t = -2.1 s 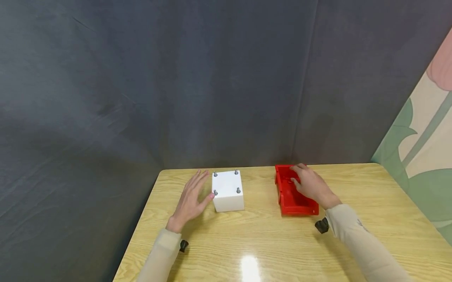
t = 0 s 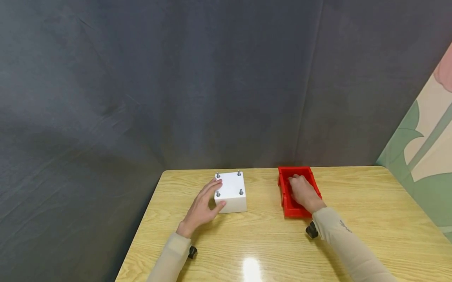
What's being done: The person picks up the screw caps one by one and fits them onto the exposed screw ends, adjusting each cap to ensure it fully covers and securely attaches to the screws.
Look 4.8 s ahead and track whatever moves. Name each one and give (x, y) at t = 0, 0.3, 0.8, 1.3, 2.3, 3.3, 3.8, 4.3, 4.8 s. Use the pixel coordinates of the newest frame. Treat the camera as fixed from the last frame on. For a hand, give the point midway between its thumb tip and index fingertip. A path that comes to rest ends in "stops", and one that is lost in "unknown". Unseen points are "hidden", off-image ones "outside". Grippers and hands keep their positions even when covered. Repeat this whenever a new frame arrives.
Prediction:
small red screw cap: hidden hidden hidden hidden hidden (277, 176) (272, 175) (269, 175) (266, 175)
right hand: (297, 189) (296, 187) (297, 187) (295, 184) (293, 178) (282, 177) (277, 177) (273, 177) (271, 177)

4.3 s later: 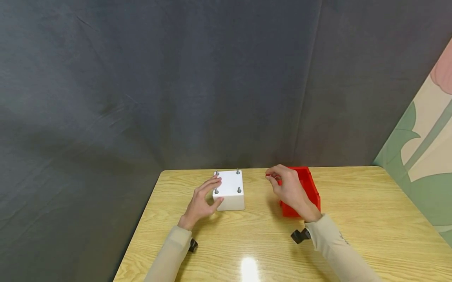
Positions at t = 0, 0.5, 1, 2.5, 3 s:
small red screw cap: (268, 175) (265, 175) (263, 175) (256, 178) (253, 181)
right hand: (271, 177) (270, 177) (267, 177) (259, 180) (257, 181)

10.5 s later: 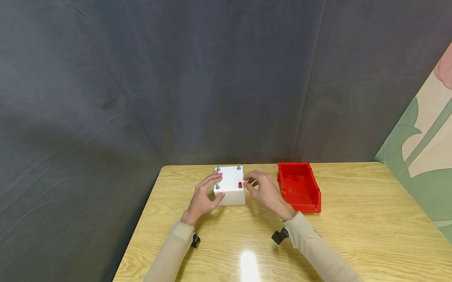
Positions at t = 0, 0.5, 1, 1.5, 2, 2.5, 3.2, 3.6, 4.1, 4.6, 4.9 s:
right hand: (249, 183) (253, 182) (256, 181) (259, 179) (262, 178) (265, 177) (269, 175) (272, 175) (277, 174) (284, 172) (289, 171)

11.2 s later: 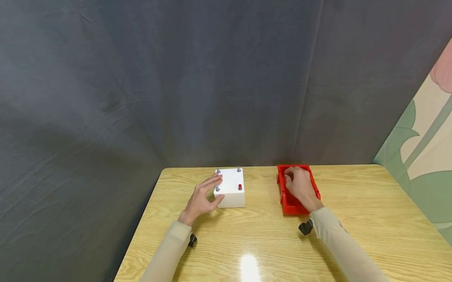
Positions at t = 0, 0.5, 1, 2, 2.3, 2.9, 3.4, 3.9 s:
small red screw cap: hidden (285, 173) (281, 173) (271, 175) (268, 176) (264, 176) (261, 174) (254, 173)
right hand: (290, 174) (290, 173) (286, 173) (276, 175) (273, 175) (268, 175) (266, 174) (259, 174)

